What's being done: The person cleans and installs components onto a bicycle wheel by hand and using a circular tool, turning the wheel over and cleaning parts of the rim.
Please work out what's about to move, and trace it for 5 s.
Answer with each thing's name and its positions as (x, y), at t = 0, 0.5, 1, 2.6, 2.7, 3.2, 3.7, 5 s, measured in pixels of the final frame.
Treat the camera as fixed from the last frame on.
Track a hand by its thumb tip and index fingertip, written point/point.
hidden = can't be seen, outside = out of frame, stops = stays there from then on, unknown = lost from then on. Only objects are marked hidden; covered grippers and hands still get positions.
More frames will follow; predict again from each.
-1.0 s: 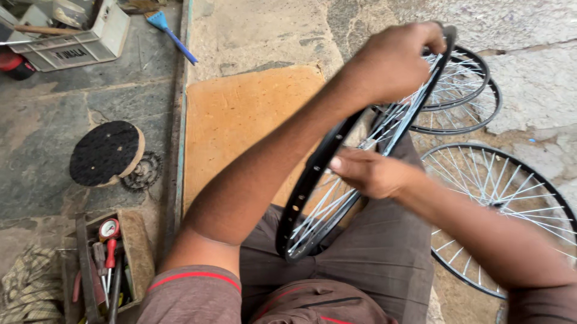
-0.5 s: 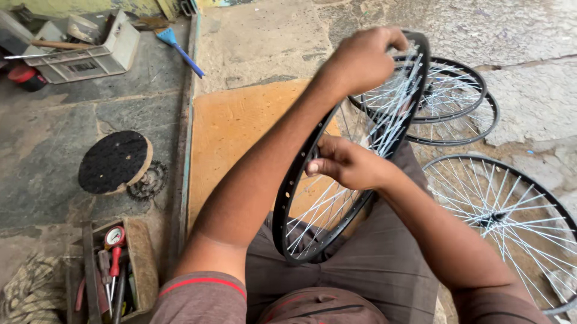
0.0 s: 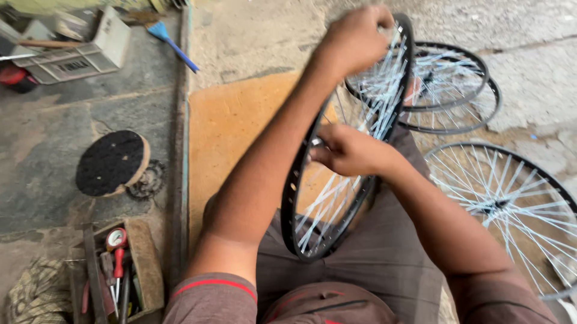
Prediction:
black-rimmed spoked bicycle wheel: (350, 137) (351, 138) (352, 146) (362, 126) (360, 124) (351, 138) (344, 141) (343, 145)
round metal spoke wrench: (315, 144) (306, 151) (294, 158) (317, 136) (329, 142) (300, 177) (294, 183) (297, 181)
left hand: (381, 32)/(391, 20) (371, 42)/(389, 28) (372, 54)/(394, 43) (379, 33)/(371, 41) (382, 33)/(376, 37) (371, 42)/(380, 33) (349, 41)/(360, 32) (358, 47)/(369, 37)
right hand: (311, 156)/(307, 143) (295, 158)/(290, 149) (292, 161)/(276, 166) (324, 135)/(318, 125) (337, 139)/(333, 126) (300, 176)/(294, 173) (297, 202)/(294, 174) (297, 193)/(304, 181)

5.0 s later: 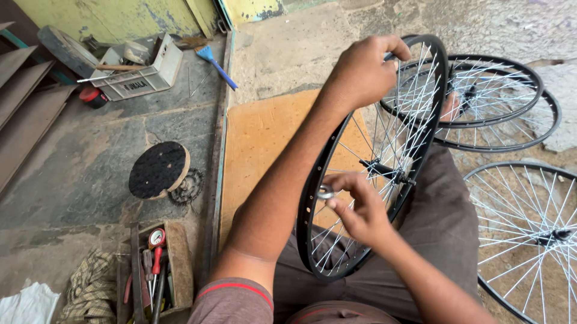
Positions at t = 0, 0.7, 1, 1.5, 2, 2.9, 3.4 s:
black-rimmed spoked bicycle wheel: (374, 159) (377, 166) (377, 165) (377, 165) (377, 165) (388, 145) (383, 161)
round metal spoke wrench: (325, 192) (326, 201) (330, 203) (327, 199) (327, 204) (331, 194) (332, 206)
left hand: (393, 65)/(404, 56) (406, 73)/(418, 63) (402, 72)/(415, 64) (403, 75)/(417, 66) (410, 73)/(421, 67) (424, 45)/(435, 37) (415, 76)/(429, 70)
right hand: (324, 203)/(332, 192) (323, 204)/(321, 189) (313, 203)/(323, 194) (324, 214)/(321, 203) (329, 212)/(331, 190) (330, 196)/(339, 187) (328, 219)/(317, 207)

